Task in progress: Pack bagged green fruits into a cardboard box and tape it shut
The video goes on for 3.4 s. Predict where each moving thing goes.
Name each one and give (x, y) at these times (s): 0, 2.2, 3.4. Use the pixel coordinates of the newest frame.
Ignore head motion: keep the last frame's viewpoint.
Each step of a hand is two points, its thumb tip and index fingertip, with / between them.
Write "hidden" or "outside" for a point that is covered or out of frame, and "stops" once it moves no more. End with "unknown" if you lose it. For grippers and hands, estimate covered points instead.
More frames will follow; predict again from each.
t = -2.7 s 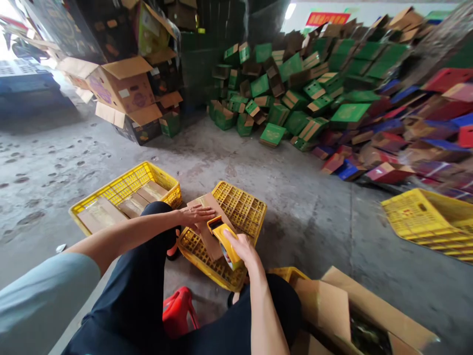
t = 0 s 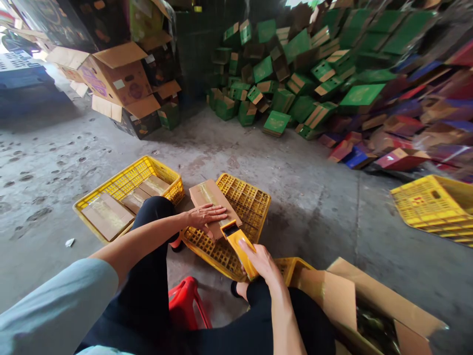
left hand: (215, 236)/(228, 217) (230, 243)/(230, 217) (230, 241)/(229, 218)

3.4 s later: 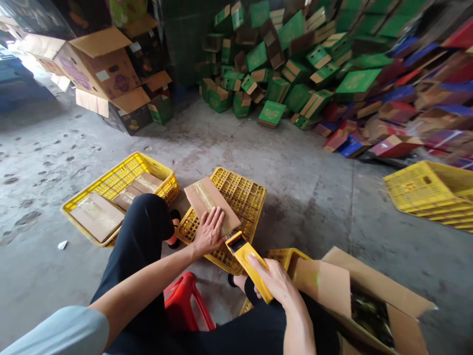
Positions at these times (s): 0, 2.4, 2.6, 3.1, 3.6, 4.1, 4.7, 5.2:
small brown cardboard box: (212, 210) (232, 247) (225, 249) (196, 245) (199, 246) (205, 239) (209, 239) (209, 236)
yellow tape dispenser: (250, 265) (268, 287) (248, 281) (238, 266) (242, 274) (250, 290) (253, 298) (246, 288)
left hand: (226, 235)/(224, 212) (204, 207)/(207, 223) (206, 212)/(208, 222) (219, 222)/(237, 206) (216, 253)/(232, 211) (209, 256)/(229, 212) (213, 248)/(231, 216) (209, 270)/(234, 231)
right hand: (249, 253)/(254, 274) (257, 273)/(275, 299) (240, 258)/(255, 288) (232, 241)/(242, 266) (237, 257)/(246, 281) (245, 269)/(254, 297) (251, 279)/(259, 307) (244, 269)/(250, 296)

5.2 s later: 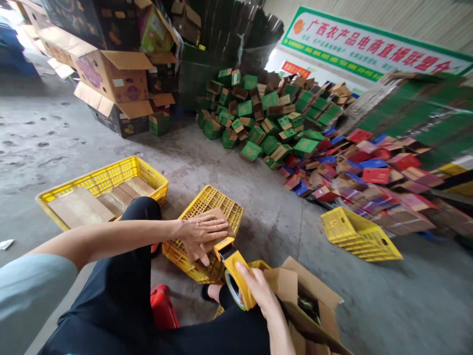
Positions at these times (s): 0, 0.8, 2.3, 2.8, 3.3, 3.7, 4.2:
small brown cardboard box: (208, 236) (205, 223) (205, 224) (206, 231) (199, 243) (203, 245) (203, 246)
yellow tape dispenser: (236, 273) (222, 245) hidden (228, 264) (218, 248) (211, 238) (210, 238)
left hand: (207, 263)/(228, 233) (203, 237)/(220, 211) (210, 194)/(202, 198) (203, 197)/(203, 215) (183, 198)/(188, 208) (197, 235)/(201, 218) (194, 244)/(200, 219)
right hand: (236, 259)/(238, 280) (227, 241)/(221, 256) unknown

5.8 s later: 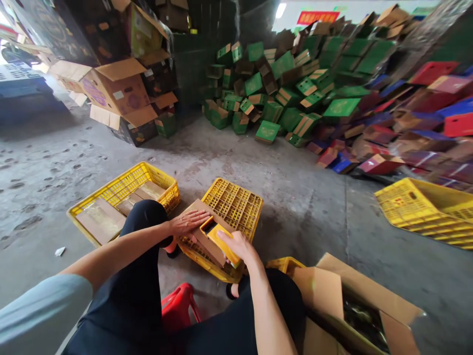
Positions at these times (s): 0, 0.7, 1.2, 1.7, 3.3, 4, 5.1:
small brown cardboard box: (208, 233) (210, 231) (212, 230) (211, 231) (212, 224) (212, 223) (211, 217)
yellow tape dispenser: (222, 242) (228, 240) (239, 249) (239, 250) (244, 261) (244, 261) (232, 261)
left hand: (200, 241)/(211, 219) (205, 248)/(216, 220) (205, 246)/(216, 220) (207, 253)/(217, 221) (209, 251)/(224, 229) (220, 260)/(234, 236) (213, 257)/(228, 233)
right hand: (220, 231)/(224, 248) (225, 231)/(229, 246) (235, 241)/(241, 256) (235, 241)/(239, 256) (244, 253)/(247, 271) (242, 251)/(246, 269) (231, 249)/(230, 265)

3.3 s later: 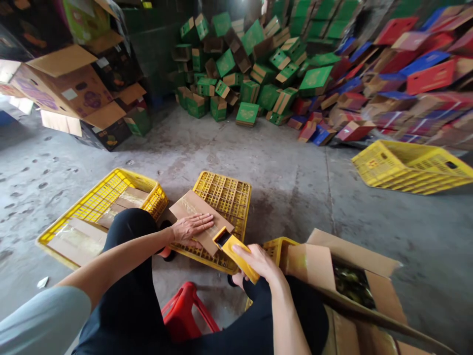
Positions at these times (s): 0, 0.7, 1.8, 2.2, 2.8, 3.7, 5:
small brown cardboard box: (201, 221) (201, 221) (199, 215) (200, 215) (199, 216) (210, 221) (193, 260)
yellow tape dispenser: (236, 253) (237, 254) (224, 256) (227, 262) (231, 271) (238, 271) (223, 267)
left hand: (201, 250)/(214, 223) (214, 256)/(225, 229) (206, 255)/(218, 228) (207, 255)/(219, 228) (207, 255)/(219, 227) (184, 188)/(187, 199) (205, 265)/(218, 211)
right hand: (235, 246)/(240, 263) (233, 245)/(240, 262) (222, 245)/(224, 261) unknown

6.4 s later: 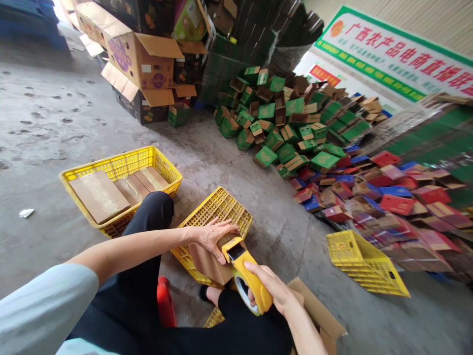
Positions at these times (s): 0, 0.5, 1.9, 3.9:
small brown cardboard box: (213, 258) (214, 258) (219, 244) (223, 252)
yellow tape dispenser: (248, 275) (250, 279) hidden (247, 332)
left hand: (223, 271)/(241, 231) (223, 269)/(241, 235) (216, 275)/(240, 242) (213, 275)/(239, 256)

